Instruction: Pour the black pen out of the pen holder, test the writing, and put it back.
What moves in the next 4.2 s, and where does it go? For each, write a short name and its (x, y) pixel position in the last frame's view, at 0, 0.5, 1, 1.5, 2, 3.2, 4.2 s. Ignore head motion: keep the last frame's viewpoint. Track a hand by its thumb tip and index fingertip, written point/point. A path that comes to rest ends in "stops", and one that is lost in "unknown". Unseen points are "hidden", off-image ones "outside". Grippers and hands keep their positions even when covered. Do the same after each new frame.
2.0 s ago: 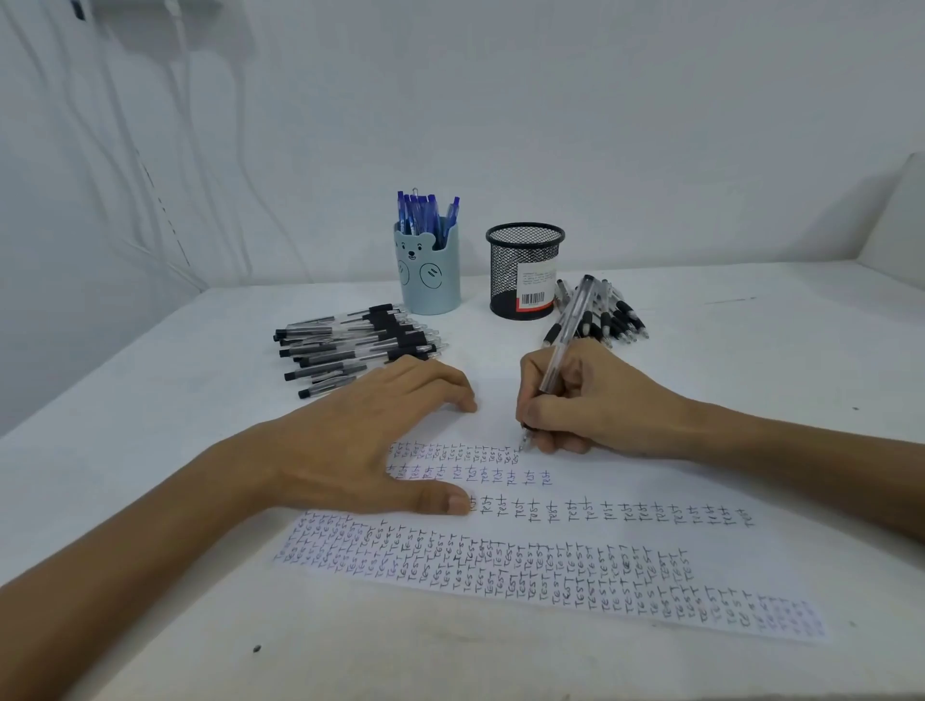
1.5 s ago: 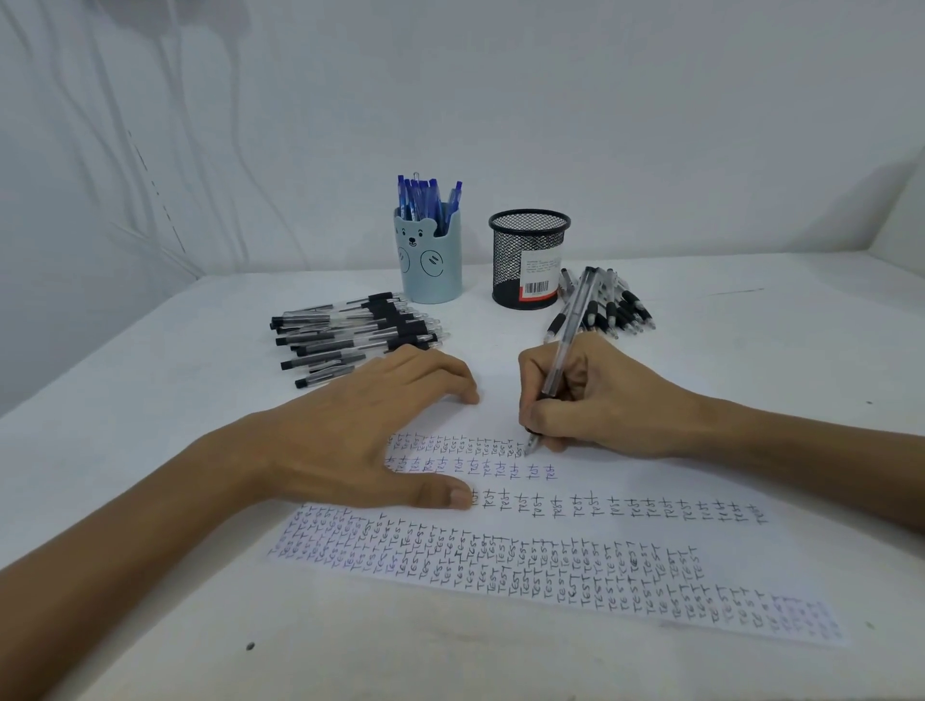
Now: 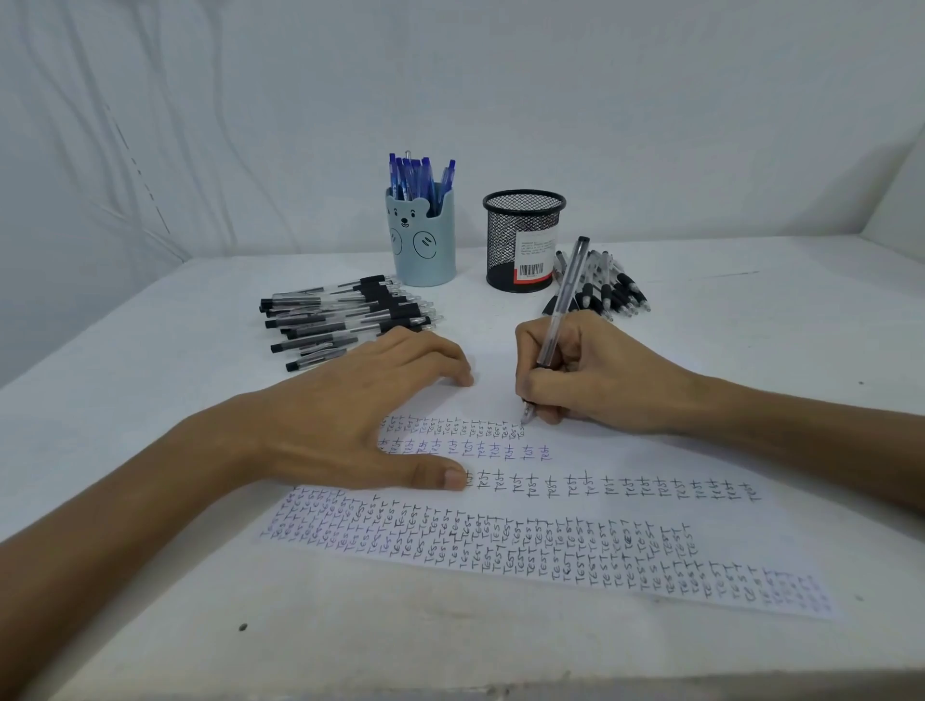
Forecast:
black pen with clear barrel: (555, 327) (557, 322) (555, 328) (562, 315) (548, 319) (577, 277) hidden
left hand: (466, 474)/(479, 381) (466, 473)/(480, 382) (467, 473)/(481, 380) (464, 472)/(478, 381) (417, 359)/(418, 342) (356, 346)/(351, 320) (411, 337)/(402, 320)
right hand: (521, 388)/(537, 395) (526, 378)/(543, 389) (523, 392)/(538, 399) (515, 347)/(540, 378) (546, 287)/(531, 311) (571, 252)/(595, 246) (459, 319)/(438, 302)

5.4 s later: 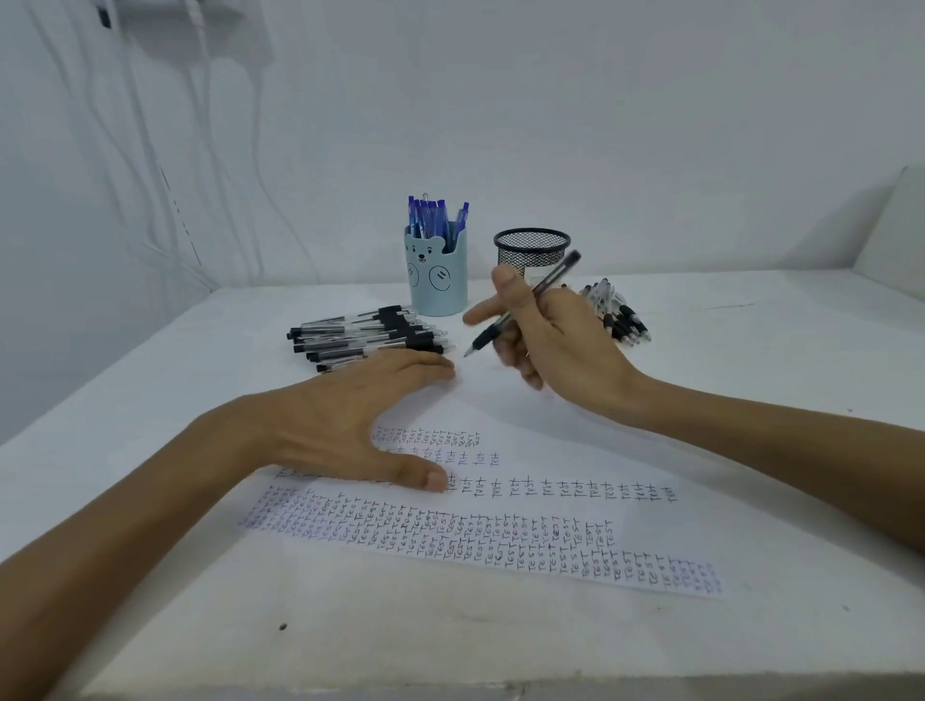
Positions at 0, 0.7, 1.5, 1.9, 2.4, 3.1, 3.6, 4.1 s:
black pen with clear barrel: (523, 302) (520, 350) (516, 354) (513, 352) (513, 352) (527, 329) (506, 339) (589, 289)
left hand: (441, 483)/(460, 371) (440, 494)/(466, 379) (439, 490)/(465, 377) (441, 489)/(466, 378) (438, 489)/(466, 379) (441, 485)/(467, 380) (392, 377)/(407, 363) (380, 374)/(406, 364)
right hand: (501, 269)/(473, 328) (487, 403)/(497, 412) (482, 410)/(496, 419) (483, 408)/(498, 416) (483, 408)/(498, 414) (488, 331)/(490, 370) (507, 297)/(492, 342) (574, 260)/(602, 250)

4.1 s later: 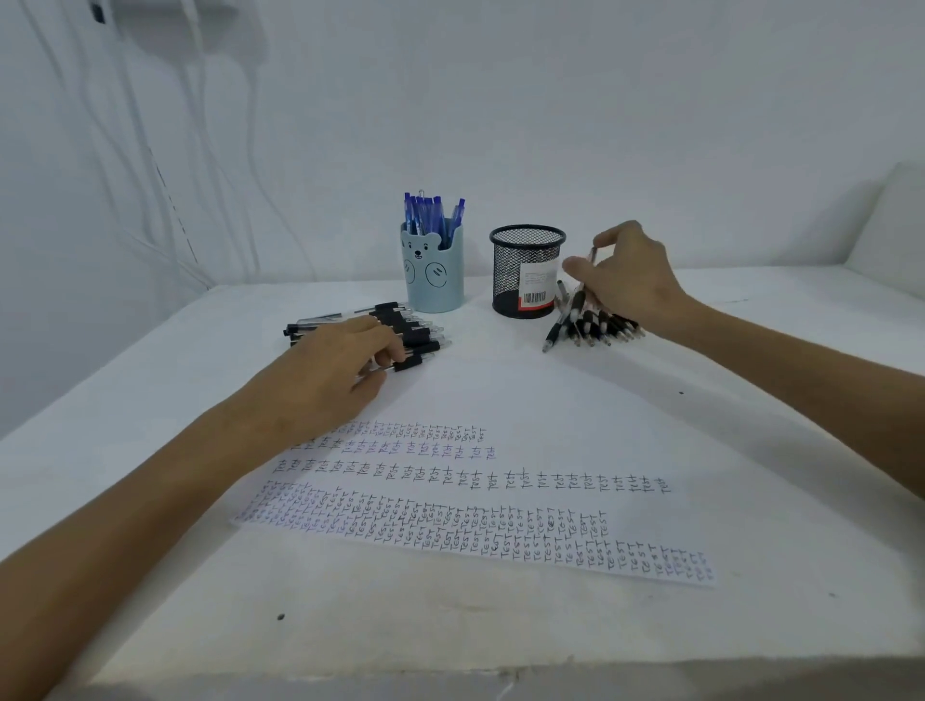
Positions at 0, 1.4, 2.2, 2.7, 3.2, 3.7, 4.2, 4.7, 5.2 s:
black pen with clear barrel: (373, 371) (406, 342) (515, 305) (516, 340) (519, 349) (517, 351) (518, 349) stops
left hand: (376, 369)/(402, 359) (418, 339)/(396, 333) (450, 448)/(459, 383) (451, 469)/(462, 391) stops
right hand: (569, 256)/(597, 246) (445, 355)/(440, 345) (479, 293)/(499, 316) (483, 380)/(491, 387) (488, 405)/(501, 408) (485, 406)/(496, 411) (485, 405)/(499, 410) (487, 401)/(498, 405) (488, 395)/(503, 400)

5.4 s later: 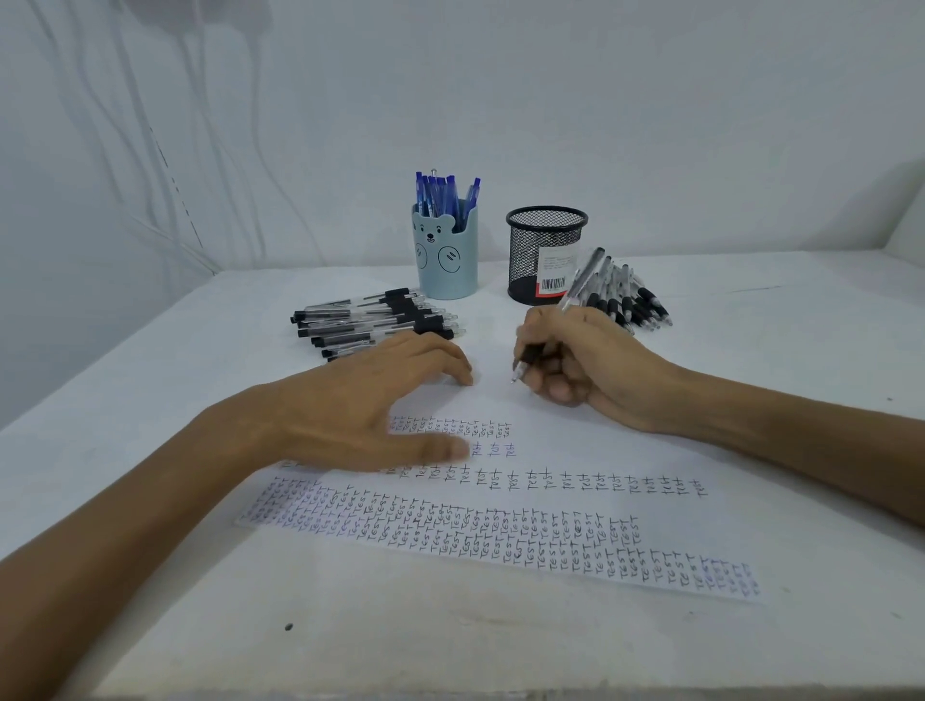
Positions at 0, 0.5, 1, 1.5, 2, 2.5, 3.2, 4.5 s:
black pen with clear barrel: (558, 314) (540, 333) (582, 288) (608, 277) (600, 285) hidden hidden hidden
black pen with clear barrel: hidden (393, 344) (397, 342) (398, 348) (379, 344) (419, 323) (493, 339) (546, 337)
left hand: (466, 441)/(477, 377) (380, 346)/(383, 322) (377, 344)/(385, 333) (397, 349)/(408, 337) (394, 332)/(403, 324) (417, 327)/(411, 301) (415, 322)/(430, 338) (481, 474)/(487, 371)
right hand: (514, 336)/(529, 363) (536, 288)/(515, 322) (574, 242)/(565, 280) (608, 261)/(625, 266) (603, 249)/(616, 257) (467, 318)/(450, 279) (445, 373)/(521, 352) (508, 389)/(516, 402)

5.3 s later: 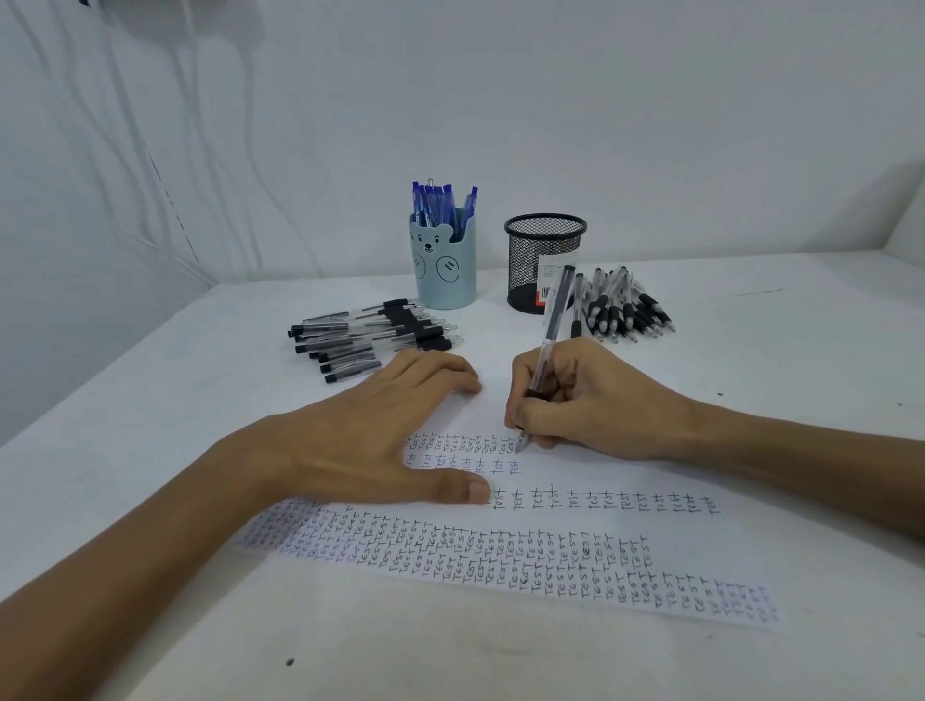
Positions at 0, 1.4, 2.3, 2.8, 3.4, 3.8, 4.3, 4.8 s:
black pen with clear barrel: (545, 356) (569, 323) (575, 298) (591, 293) hidden hidden hidden hidden
black pen with clear barrel: hidden hidden hidden hidden (397, 330) (436, 329) (501, 301) (514, 320)
left hand: (486, 490)/(489, 384) (483, 491)/(489, 385) (460, 411)/(477, 387) (459, 400)/(472, 384) (432, 396)/(448, 396) stops
right hand: (513, 412)/(521, 427) (522, 348)/(528, 380) (553, 270)/(565, 296) (593, 257)/(606, 266) (423, 330)/(415, 311) (475, 315)/(454, 303) (461, 315)/(538, 325) (446, 334)/(542, 331)

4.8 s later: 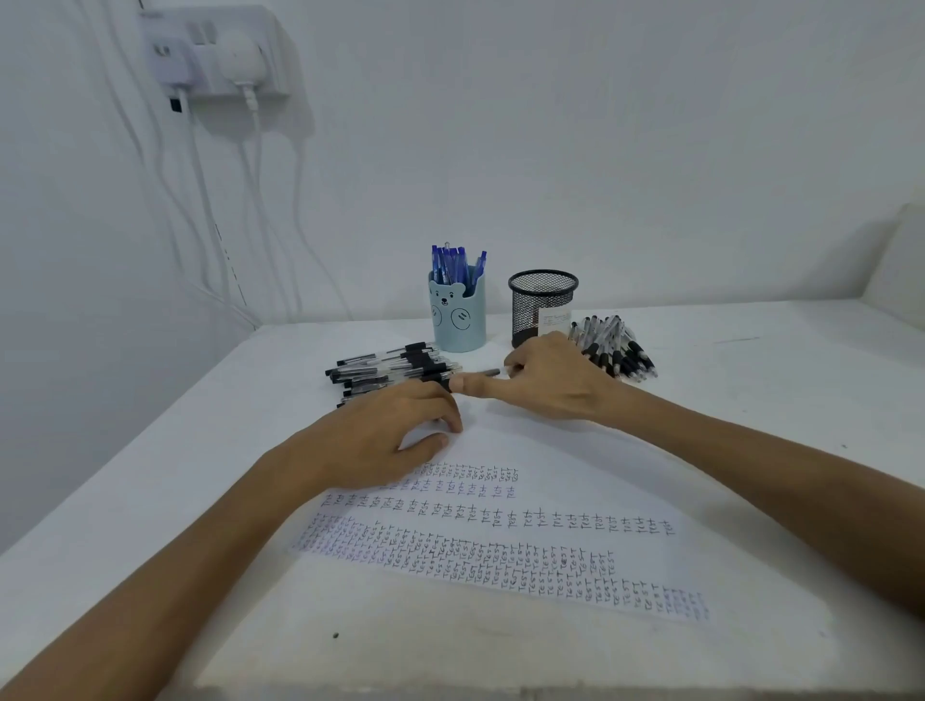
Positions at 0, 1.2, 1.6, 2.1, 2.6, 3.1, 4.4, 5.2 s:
black pen with clear barrel: (513, 370) (546, 361) (541, 360) (552, 356) (556, 397) (552, 400) (551, 394) (556, 379)
left hand: (445, 437)/(459, 433) (453, 441)/(463, 433) (453, 441)/(463, 431) (480, 478)/(483, 425) (479, 500)/(485, 423) (479, 499)/(487, 423) (478, 498)/(486, 423) (468, 457)/(479, 423)
right hand: (457, 381)/(537, 378) (489, 377)/(553, 381) (479, 382)/(538, 377) (515, 355)/(513, 379) (527, 442)/(521, 450) (524, 451)/(527, 457) (528, 447)/(532, 456) (524, 386)/(514, 405)

